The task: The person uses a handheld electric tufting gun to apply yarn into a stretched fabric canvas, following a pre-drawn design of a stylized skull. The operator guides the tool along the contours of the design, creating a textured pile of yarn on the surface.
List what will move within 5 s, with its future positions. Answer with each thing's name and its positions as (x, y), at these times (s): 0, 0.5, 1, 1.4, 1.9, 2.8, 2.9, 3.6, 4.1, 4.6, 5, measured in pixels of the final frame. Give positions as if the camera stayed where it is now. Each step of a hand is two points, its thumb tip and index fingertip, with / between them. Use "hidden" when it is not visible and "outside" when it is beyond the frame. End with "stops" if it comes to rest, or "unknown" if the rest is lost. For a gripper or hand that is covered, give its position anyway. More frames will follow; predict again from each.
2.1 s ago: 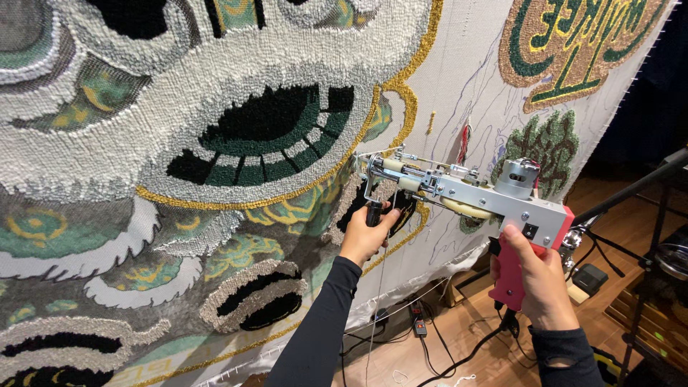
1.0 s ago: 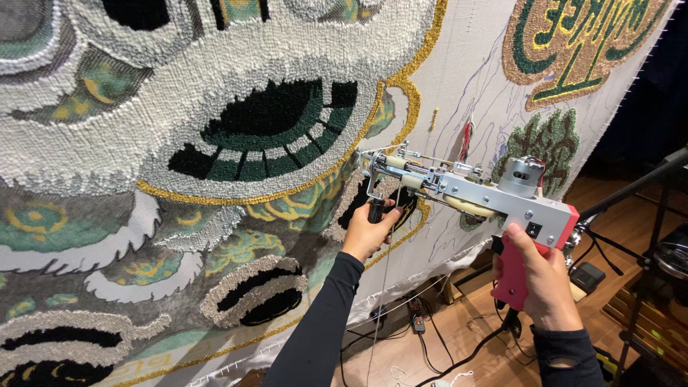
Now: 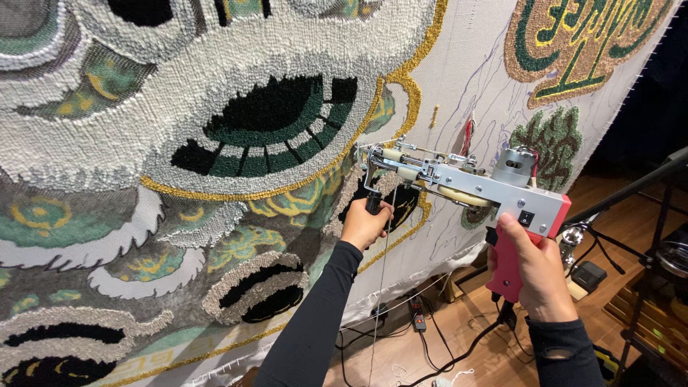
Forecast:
pink and silver electric tufting gun: (486, 190) (472, 185) (448, 188) (442, 185) (443, 183) (490, 198) (498, 196) (488, 201) (481, 196) (455, 185) (439, 180)
left hand: (388, 208)/(390, 212) (388, 204)/(385, 208) (379, 193)/(375, 192) (373, 185)/(369, 182) (373, 181)/(367, 177) (396, 202)/(400, 205) (398, 202)/(402, 205) (393, 210)/(397, 215) (388, 210)/(392, 215) (385, 197)/(382, 198) (374, 188)/(372, 187)
right hand: (507, 219)/(502, 228) (492, 215)/(487, 225) (450, 222)/(450, 225) (437, 219)/(440, 226) (435, 214)/(437, 224) (508, 238)/(492, 240) (516, 239)/(506, 237) (504, 242)/(494, 247) (496, 238)/(490, 238) (464, 224)/(464, 224) (440, 214)/(435, 227)

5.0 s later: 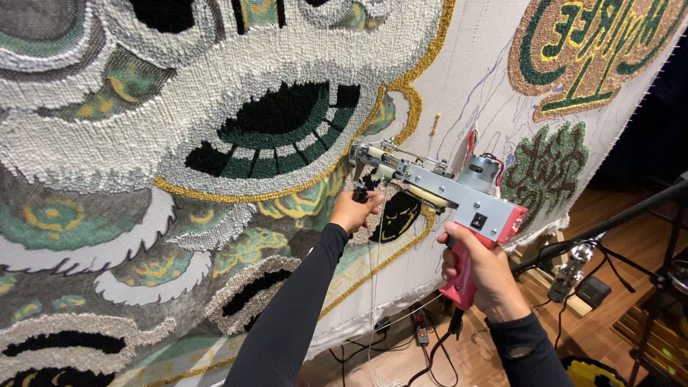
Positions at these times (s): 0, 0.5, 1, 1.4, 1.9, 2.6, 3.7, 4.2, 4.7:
pink and silver electric tufting gun: (448, 192) (447, 192) (450, 192) (450, 191) (501, 201) (524, 209) (478, 200) (457, 194) (447, 189)
left hand: (381, 198)/(379, 197) (381, 192)/(378, 191) (384, 187)/(381, 186) (388, 189)/(382, 183) (420, 208)/(416, 206) (429, 206)/(431, 204) (403, 206)/(401, 206) (388, 198)/(386, 201) (382, 189)/(382, 189)
right hand: (451, 227)/(445, 239) (450, 225)/(444, 236) (449, 227)/(444, 238) (452, 227)/(446, 235) (519, 247)/(501, 249) (545, 258)/(528, 258) (494, 242)/(478, 246) (461, 233)/(451, 240) (449, 225)/(441, 237)

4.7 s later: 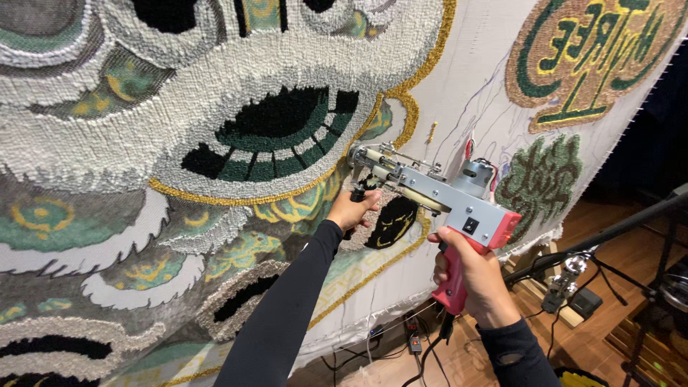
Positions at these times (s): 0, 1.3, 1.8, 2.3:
pink and silver electric tufting gun: (442, 196) (459, 193) (516, 209) (502, 216)
left hand: (378, 194)/(377, 194) (393, 193)/(390, 181) (421, 215)/(421, 218) (412, 217)/(416, 220)
right hand: (444, 231)/(436, 243) (463, 234)/(462, 238) (536, 251)/(523, 257) (520, 258)/(502, 262)

